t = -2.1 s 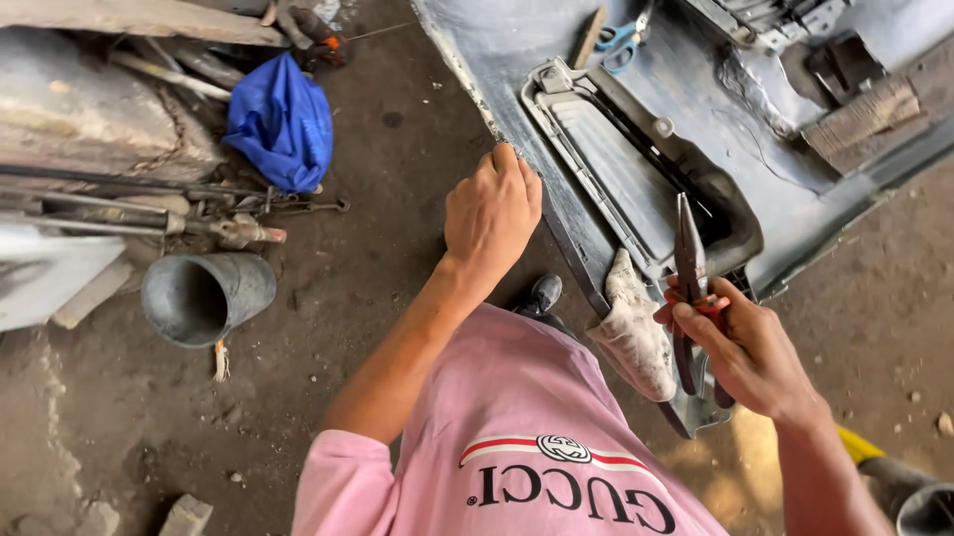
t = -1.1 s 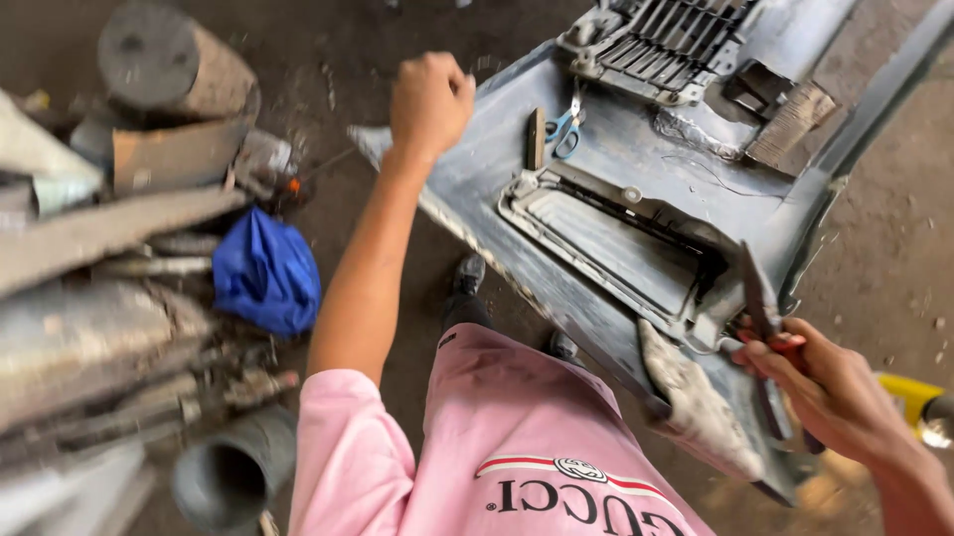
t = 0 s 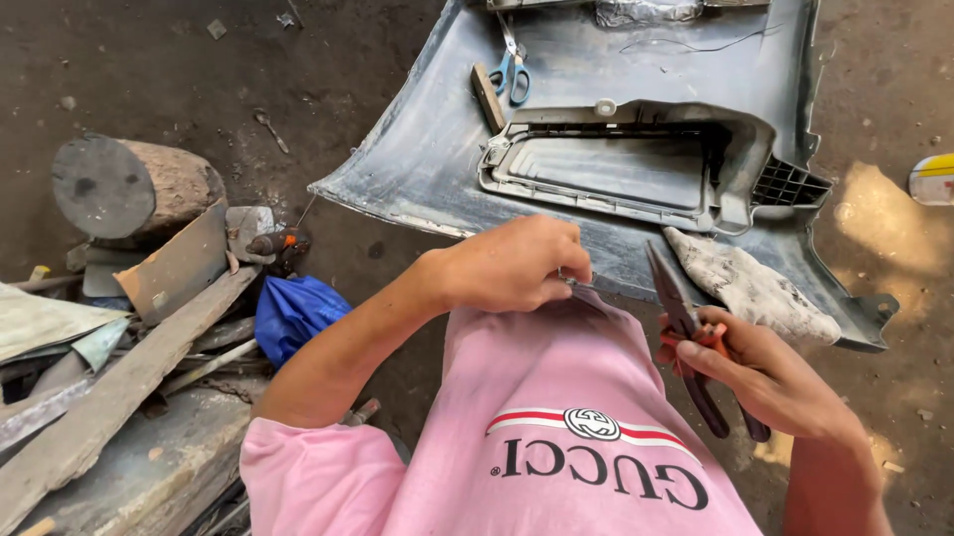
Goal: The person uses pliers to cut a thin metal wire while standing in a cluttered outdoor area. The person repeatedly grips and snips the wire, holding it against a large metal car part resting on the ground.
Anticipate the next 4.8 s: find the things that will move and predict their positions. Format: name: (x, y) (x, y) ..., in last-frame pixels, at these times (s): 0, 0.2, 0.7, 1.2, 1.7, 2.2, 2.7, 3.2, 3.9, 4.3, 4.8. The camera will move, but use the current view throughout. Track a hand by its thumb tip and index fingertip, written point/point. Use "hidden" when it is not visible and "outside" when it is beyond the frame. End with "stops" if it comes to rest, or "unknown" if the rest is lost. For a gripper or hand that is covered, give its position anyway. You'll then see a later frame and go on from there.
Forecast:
long-nose pliers with orange and black handles: (681, 319) (681, 314) (700, 302) (700, 289) (695, 279) (700, 272) (693, 262) (691, 266) (669, 343) (606, 383) (562, 343)
left hand: (565, 294)/(579, 285) (559, 280)/(574, 279) (587, 312)/(572, 306) (593, 289)/(578, 285) (577, 306)/(561, 301) (587, 271)/(572, 265) (571, 250)/(568, 252) (607, 279)/(592, 268) (580, 311)/(582, 304) (608, 276)/(609, 287) (606, 280)/(605, 261)
right hand: (685, 347)/(678, 339) (685, 344)/(686, 341) (708, 329)/(686, 319) (705, 312)/(685, 314) (700, 304)/(678, 296) (702, 293)/(682, 285) (696, 282)/(676, 277) (696, 288)/(683, 289) (655, 361)/(645, 343) (590, 396)/(584, 384) (545, 354)/(539, 341)

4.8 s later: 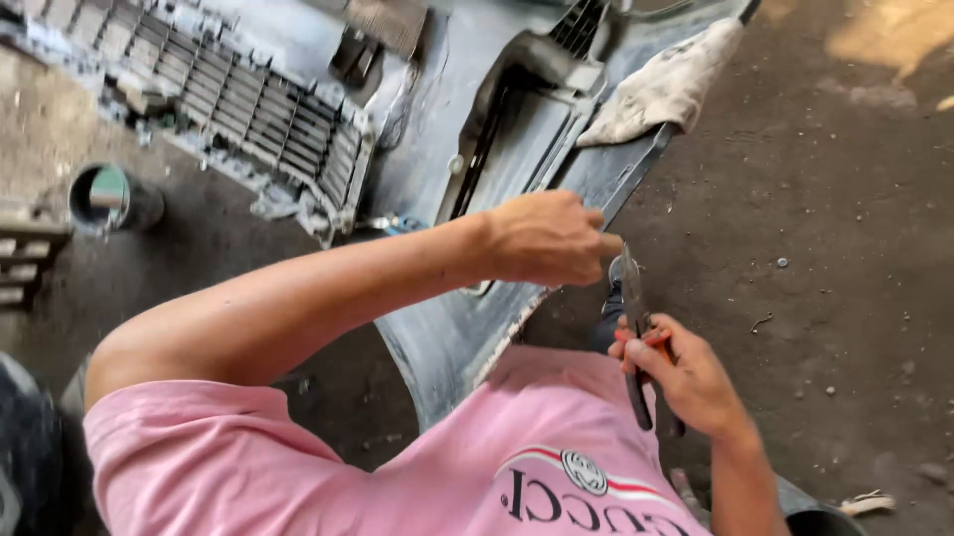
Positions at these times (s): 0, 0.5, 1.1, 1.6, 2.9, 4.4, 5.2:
long-nose pliers with orange and black handles: (637, 317) (626, 339) (620, 340) (610, 343) (792, 404) (608, 247) (600, 241)
left hand: (577, 274)/(559, 265) (557, 276)/(533, 253) (558, 292)/(540, 267) (549, 270)/(530, 258) (580, 271)/(560, 268) (543, 270)/(549, 263) (551, 282)/(552, 274)
right hand: (635, 345)/(625, 335) (621, 360)/(611, 352) (614, 360)/(606, 353) (604, 365)/(594, 357) (691, 335)/(726, 318) (543, 287)/(590, 242) (546, 276)/(583, 246)

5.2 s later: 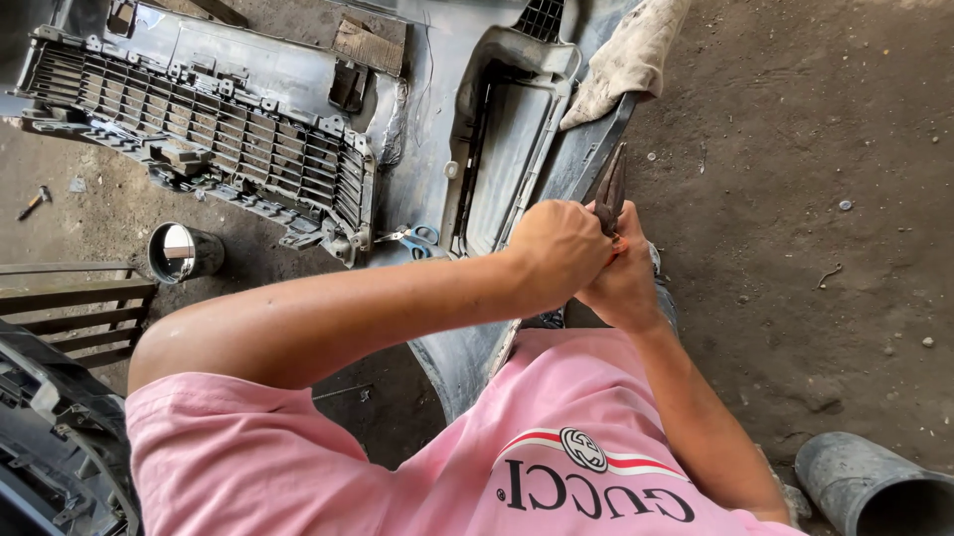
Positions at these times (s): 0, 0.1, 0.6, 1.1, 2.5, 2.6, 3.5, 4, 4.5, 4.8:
long-nose pliers with orange and black handles: (607, 216) (606, 217) (612, 223) (604, 228) (590, 266) (590, 274) (570, 276) (570, 283) (575, 278) (585, 264)
left hand: (567, 265)/(568, 256) (575, 256)/(563, 250) (556, 246)/(519, 250) (542, 269)/(540, 252) (555, 275)/(549, 272) (542, 274)/(532, 272) (503, 317)/(509, 306) (489, 296)/(519, 291) (530, 293)/(538, 281) (537, 296)/(536, 279)
right hand: (554, 260)/(589, 224) (552, 261)/(589, 220) (549, 272)/(592, 225) (540, 280)/(584, 228) (544, 297)/(565, 248) (546, 304)/(570, 258) (517, 305)/(549, 262) (526, 294)/(551, 269) (536, 286)/(558, 261) (543, 283)/(565, 250)

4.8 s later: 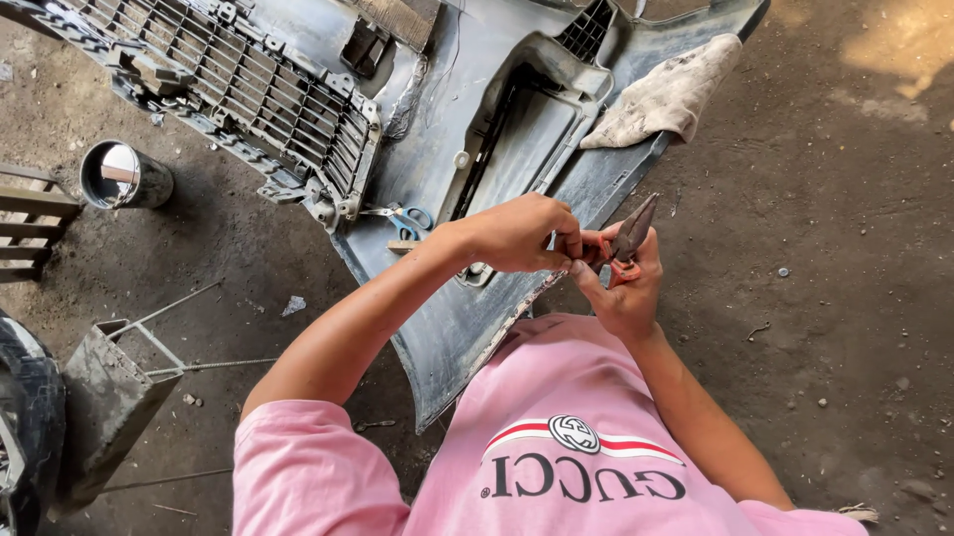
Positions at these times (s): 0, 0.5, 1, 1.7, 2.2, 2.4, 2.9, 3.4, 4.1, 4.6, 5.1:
long-nose pliers with orange and black handles: (625, 249) (618, 249) (612, 245) (591, 222) (520, 188) (515, 188) (529, 221) (532, 264) (544, 252) (568, 242) (551, 245)
left hand: (571, 272)/(569, 257) (557, 269)/(562, 256) (562, 276)/(561, 264) (569, 295)/(571, 263) (516, 258)/(505, 260) (520, 253)/(505, 258) (496, 326)/(503, 335) (514, 345)/(533, 337) (517, 338)/(514, 332) (525, 308)/(520, 296) (532, 316)/(529, 336)
right hand: (577, 262)/(607, 233) (572, 269)/(597, 236) (575, 261)/(597, 228) (577, 272)/(578, 231) (529, 229)/(511, 207) (533, 226)/(509, 207) (564, 240)/(534, 233) (567, 266)/(538, 271) (567, 280)/(537, 265) (582, 275)/(553, 253) (574, 275)/(545, 258)

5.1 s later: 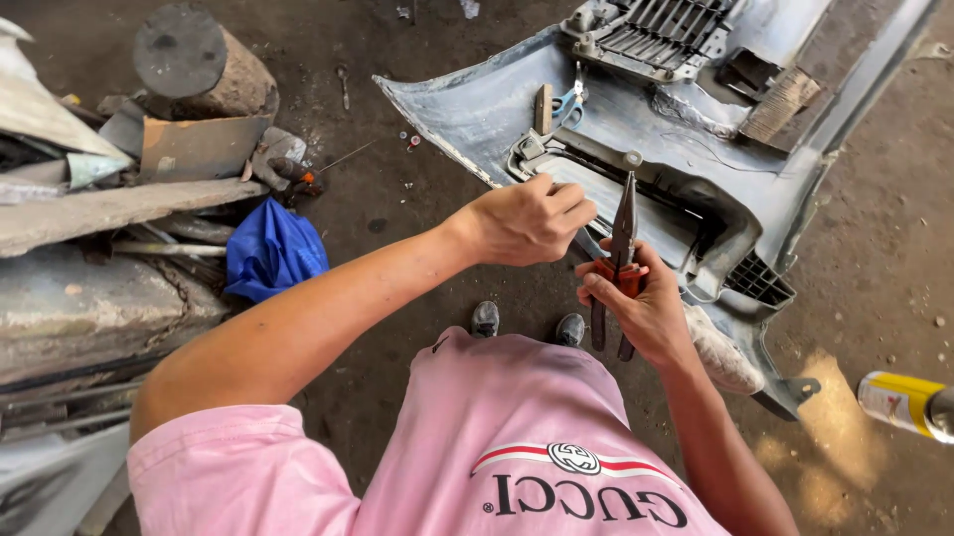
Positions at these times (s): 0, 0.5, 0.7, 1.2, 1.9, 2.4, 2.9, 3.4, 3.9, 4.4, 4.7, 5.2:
long-nose pliers with orange and black handles: (622, 255) (585, 248) (584, 254) (610, 281) (618, 276) (606, 263) (621, 246) (606, 199) (628, 256) (608, 262) stops
left hand: (556, 234)/(534, 229) (531, 221)/(522, 225) (528, 221)/(518, 227) (604, 316)/(596, 307) (530, 351)/(514, 342) (524, 235)/(517, 217) (524, 231)/(520, 221) (529, 241)/(521, 224) (549, 237)/(552, 227) (541, 242)/(545, 224) stops
right hand: (592, 275)/(602, 248) (570, 277)/(566, 250) (574, 283)/(567, 260) (618, 303)/(593, 283) (630, 293)/(598, 283) (622, 281)/(608, 287) (615, 275)/(635, 269) (678, 171)/(621, 171) (636, 288)/(630, 273) (602, 282)/(613, 293) (611, 276)/(625, 283) (609, 278)/(632, 295)

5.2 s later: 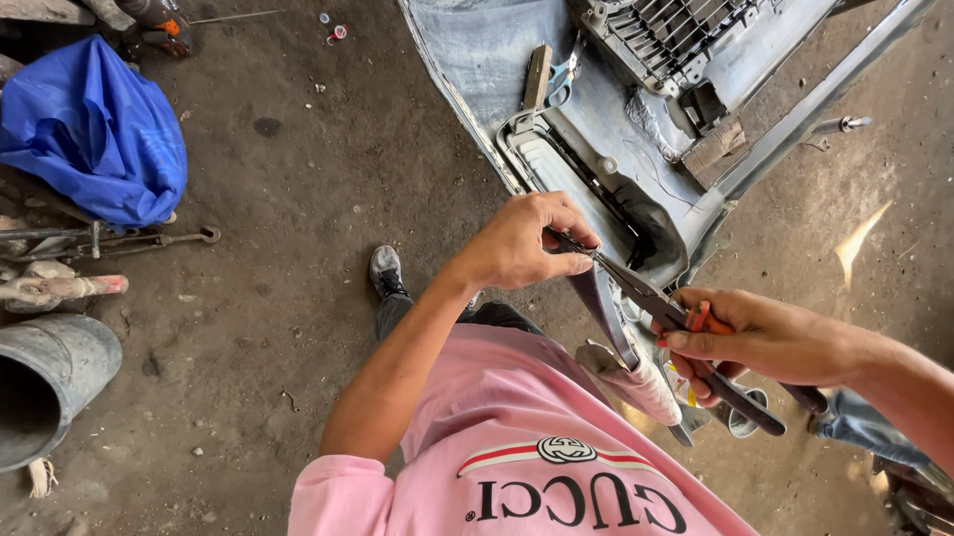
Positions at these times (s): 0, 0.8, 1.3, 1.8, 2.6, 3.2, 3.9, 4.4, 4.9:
long-nose pliers with orange and black handles: (665, 310) (651, 247) (682, 308) (664, 308) (672, 301) (698, 237) (654, 197) (648, 223) (648, 204)
left hand: (590, 266)/(594, 245) (589, 263)/(590, 244) (589, 258)/(594, 239) (597, 262)/(595, 240) (603, 259)/(598, 239) (614, 258)/(607, 231) (600, 248)/(606, 224) (593, 235)/(598, 218) (589, 237)/(596, 218)
right hand: (667, 332)/(669, 349) (715, 247)/(711, 211) (682, 352)/(680, 342) (675, 328)/(664, 340) (681, 317)/(658, 328) (736, 263)/(747, 255) (616, 251)/(622, 212) (613, 241)/(633, 219) (609, 235)/(630, 206)

